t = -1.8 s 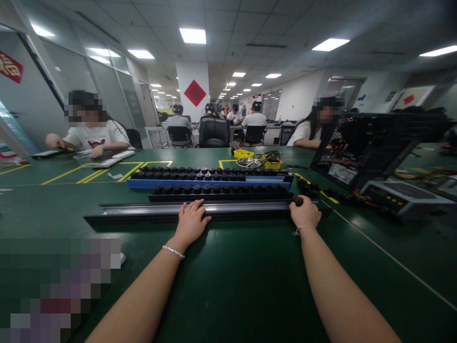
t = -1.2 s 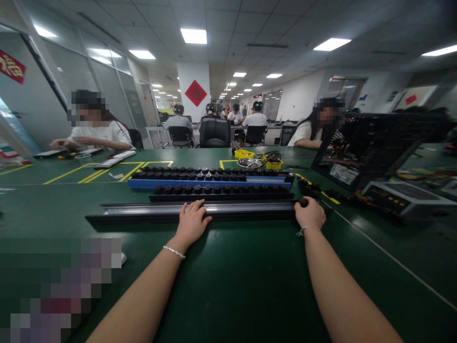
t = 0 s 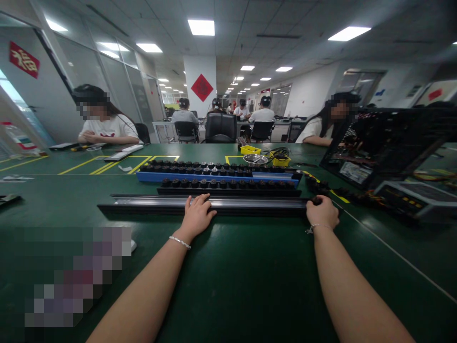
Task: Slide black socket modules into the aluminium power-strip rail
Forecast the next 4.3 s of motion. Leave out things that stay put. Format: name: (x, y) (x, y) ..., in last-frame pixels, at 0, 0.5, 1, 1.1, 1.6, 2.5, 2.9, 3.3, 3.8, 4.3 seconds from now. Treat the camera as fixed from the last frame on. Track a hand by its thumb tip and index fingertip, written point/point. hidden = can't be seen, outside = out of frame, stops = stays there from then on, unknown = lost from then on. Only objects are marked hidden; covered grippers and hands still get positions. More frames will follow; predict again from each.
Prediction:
black socket module: (317, 200) (316, 200) (317, 200) (318, 200) (319, 200) (326, 200) (330, 201) (337, 201) (343, 201) (366, 212)
right hand: (309, 202)/(315, 198) (310, 202)/(314, 198) (310, 202)/(315, 197) (310, 202)/(316, 197) (313, 202)/(319, 197) (319, 202)/(326, 197) (323, 200)/(333, 197) (330, 200)/(337, 199) (334, 199)/(341, 198) (353, 209)/(359, 207)

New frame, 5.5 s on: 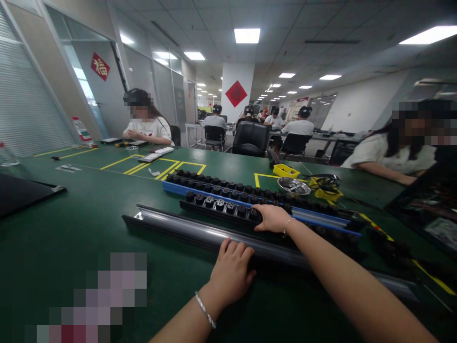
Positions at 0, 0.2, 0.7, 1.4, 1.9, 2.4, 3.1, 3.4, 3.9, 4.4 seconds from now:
empty grey aluminium rail: (236, 243) (236, 237) (246, 223) (262, 228) stops
black rail filled with sockets: (261, 219) (263, 208) (260, 218) (239, 255) (222, 248) (206, 255) (222, 248) (232, 254) (221, 256) (211, 252)
left hand: (254, 272)/(255, 255) (254, 261)/(255, 248) (254, 237)/(254, 227) (246, 296)/(250, 298) (243, 289)/(247, 291) (242, 284)/(250, 261) (251, 294)/(267, 271) (253, 303)/(266, 275) (253, 309)/(265, 285) (259, 318)/(273, 301)
right hand: (256, 230)/(252, 207) (255, 218)/(252, 196) (252, 232)/(248, 204) (232, 267)/(230, 239) (221, 252)/(218, 238) (318, 271)/(320, 254) (332, 284)/(331, 273) (328, 286)/(327, 278) unknown

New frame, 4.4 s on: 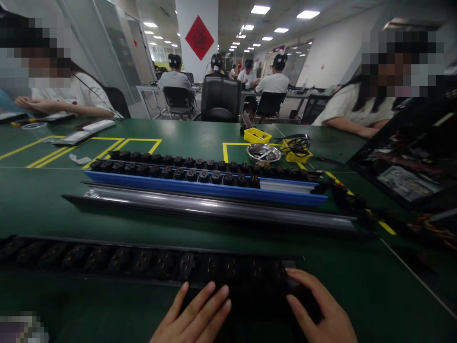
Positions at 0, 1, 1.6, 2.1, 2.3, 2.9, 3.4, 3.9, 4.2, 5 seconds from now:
black rail filled with sockets: (146, 267) (111, 294) (115, 299) (118, 298) (116, 300) (117, 300) (119, 297) stops
black socket module: (276, 272) (279, 281) (284, 284) (293, 291) (296, 293) (306, 297) (313, 297) (319, 298) (322, 301) (331, 303)
left hand: (213, 333)/(230, 307) outside/(244, 301) outside/(244, 304) outside/(244, 301) outside/(244, 304) outside/(244, 304) (229, 340)/(244, 300) (229, 338)/(244, 298) stops
right hand: (289, 294)/(287, 275) (278, 286)/(304, 255) (278, 285)/(292, 257) (281, 284)/(283, 270) (283, 284)/(286, 273) (292, 286)/(293, 273) (297, 283)/(297, 270) (298, 282)/(301, 260) (301, 281)/(299, 264) (306, 280)/(305, 264)

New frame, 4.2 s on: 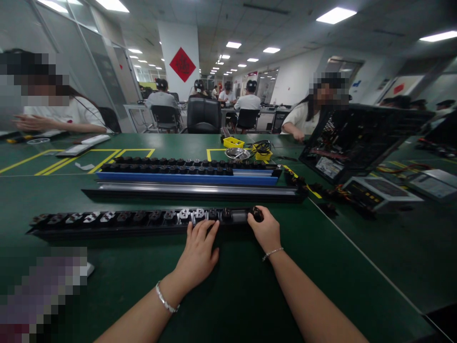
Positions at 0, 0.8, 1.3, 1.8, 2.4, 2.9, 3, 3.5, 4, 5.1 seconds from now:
black socket module: (257, 214) (261, 214) (264, 213) (287, 210) (320, 216) (317, 219) stops
black socket module: (227, 214) (227, 214) (227, 214) (227, 214) (227, 214) (227, 214) (225, 215) (226, 214) (230, 215) (237, 215)
right hand: (252, 214)/(253, 209) (255, 214)/(256, 209) (258, 214)/(260, 209) (281, 210)/(285, 207) (313, 215)/(321, 216) (246, 215)/(243, 203) (233, 220)/(232, 207) (224, 217)/(227, 207) (227, 216)/(230, 207) (235, 216)/(237, 208)

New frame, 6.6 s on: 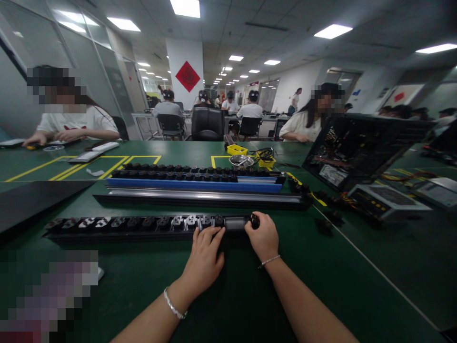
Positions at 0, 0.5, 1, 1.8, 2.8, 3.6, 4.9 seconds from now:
black rail filled with sockets: (157, 228) (157, 228) (157, 228) (158, 228) (158, 228) (171, 227) (164, 228)
black socket module: (254, 221) (257, 221) (260, 220) (266, 219) (318, 221) (313, 223) (313, 223)
left hand: (217, 251)/(226, 230) (216, 251)/(226, 230) (217, 251)/(226, 230) (217, 251)/(226, 229) (216, 251)/(224, 229) (212, 255)/(222, 233) (216, 250)/(221, 243)
right hand: (252, 222)/(252, 215) (255, 222)/(256, 215) (257, 222)/(258, 215) (263, 222)/(264, 215) (311, 221)/(317, 217) (223, 230)/(220, 220) (221, 223)/(223, 215)

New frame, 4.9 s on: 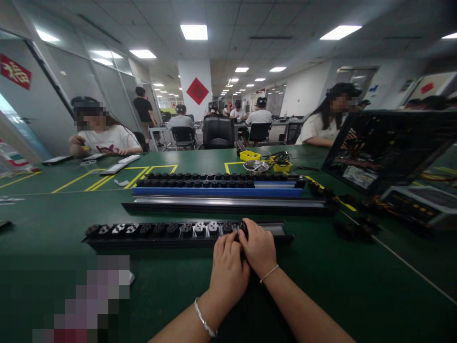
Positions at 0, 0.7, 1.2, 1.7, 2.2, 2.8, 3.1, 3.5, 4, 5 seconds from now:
black rail filled with sockets: (187, 234) (188, 235) (188, 234) (188, 235) (186, 235) (187, 235) (186, 234) (178, 234) stops
black socket module: (243, 228) (248, 228) (252, 229) (257, 228) (262, 228) (263, 228) (263, 228) (265, 227) (265, 228) (271, 228)
right hand: (242, 230)/(244, 222) (246, 229)/(248, 222) (251, 229)/(252, 222) (255, 229)/(256, 221) (259, 229)/(260, 221) (258, 229)/(261, 222) (259, 229)/(261, 221) (262, 229)/(263, 222) (262, 230)/(263, 220) (268, 228)/(267, 223)

